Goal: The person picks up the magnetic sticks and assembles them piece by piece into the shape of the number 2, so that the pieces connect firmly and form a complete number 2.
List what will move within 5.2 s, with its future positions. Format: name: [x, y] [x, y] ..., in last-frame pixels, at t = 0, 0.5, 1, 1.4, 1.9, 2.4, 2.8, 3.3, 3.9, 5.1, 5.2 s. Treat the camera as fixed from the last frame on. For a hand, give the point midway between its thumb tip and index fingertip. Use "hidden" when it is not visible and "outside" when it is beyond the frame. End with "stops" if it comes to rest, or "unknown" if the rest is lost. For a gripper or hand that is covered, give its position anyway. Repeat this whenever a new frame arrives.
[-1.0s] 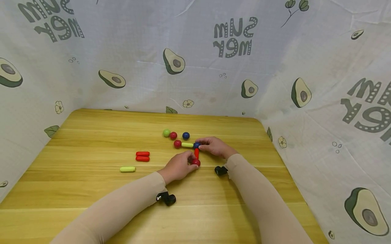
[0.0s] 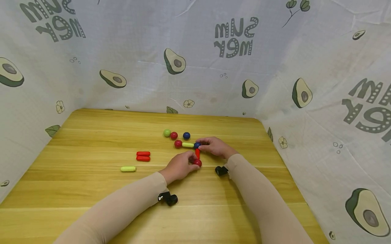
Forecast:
red magnetic stick: [143, 154] [143, 154] [143, 154] [143, 154] [143, 154] [143, 153] [144, 153] [144, 153] [143, 153] [155, 153] [158, 154]
magnetic stick and ball assembly: [197, 146] [197, 146] [196, 146] [194, 146] [192, 146] stops
left hand: [206, 166] [195, 159] [156, 148] [148, 150] [147, 152] [148, 152] [149, 152] [150, 152] [149, 153] [161, 154] [163, 155]
right hand: [204, 146] [204, 146] [203, 145] [201, 146] [198, 145] stops

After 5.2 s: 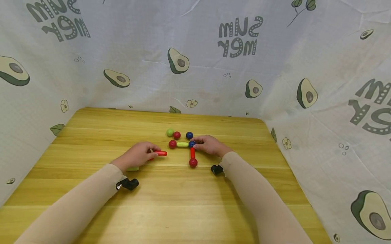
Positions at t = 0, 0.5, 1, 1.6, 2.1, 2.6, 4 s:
red magnetic stick: [161, 153] [168, 157] [175, 160] [181, 162] stops
left hand: [165, 154] [174, 158] [181, 161] [187, 163] stops

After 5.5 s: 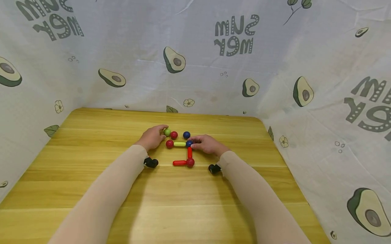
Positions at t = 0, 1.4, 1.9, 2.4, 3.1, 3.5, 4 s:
green magnetic ball: [167, 132] [160, 135] [163, 149] [163, 157] [165, 159] stops
left hand: [173, 132] [168, 137] [171, 151] [171, 159] [173, 161] stops
right hand: [196, 144] [196, 144] [197, 143] [198, 147] [195, 164] stops

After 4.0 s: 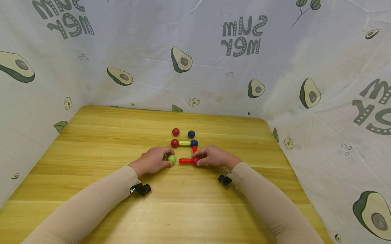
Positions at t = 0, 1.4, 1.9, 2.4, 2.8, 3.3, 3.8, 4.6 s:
left hand: [180, 161] [182, 161] [182, 161] [182, 162] [182, 161] [183, 161] [177, 157] [155, 157]

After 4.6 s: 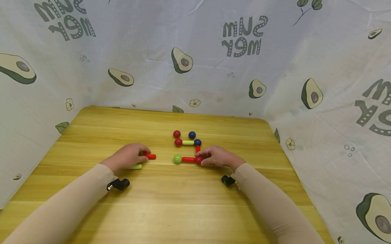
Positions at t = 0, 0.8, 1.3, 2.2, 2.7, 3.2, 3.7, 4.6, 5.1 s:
red magnetic stick: [150, 157] [151, 157] [151, 157] [161, 159] [164, 164] [169, 167] [171, 168] [174, 168] [175, 168]
left hand: [156, 157] [157, 158] [158, 159] [168, 161] [171, 166] [176, 168] [179, 167] [182, 168] [183, 168]

